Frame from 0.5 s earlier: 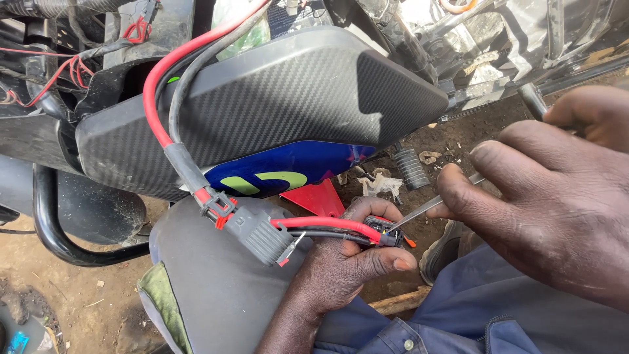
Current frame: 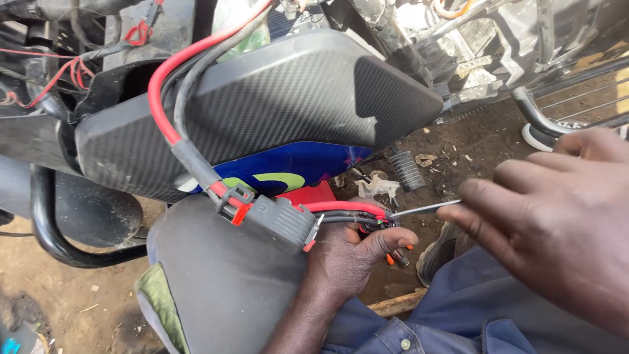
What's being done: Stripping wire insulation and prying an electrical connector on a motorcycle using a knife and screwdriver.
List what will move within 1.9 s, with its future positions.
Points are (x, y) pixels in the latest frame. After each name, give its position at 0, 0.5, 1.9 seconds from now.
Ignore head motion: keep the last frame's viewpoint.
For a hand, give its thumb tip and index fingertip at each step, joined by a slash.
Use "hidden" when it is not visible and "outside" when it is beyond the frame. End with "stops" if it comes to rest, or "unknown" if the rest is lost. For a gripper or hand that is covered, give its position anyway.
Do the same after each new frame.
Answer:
red and black cable with grey connector: (279, 222) (288, 213) (330, 181)
screwdriver: (447, 205) (439, 207) (479, 174)
left hand: (413, 234)/(396, 230) (409, 223)/(395, 235) (378, 181)/(365, 131)
right hand: (441, 208)/(484, 209) (426, 205)/(482, 226) (454, 120)/(426, 108)

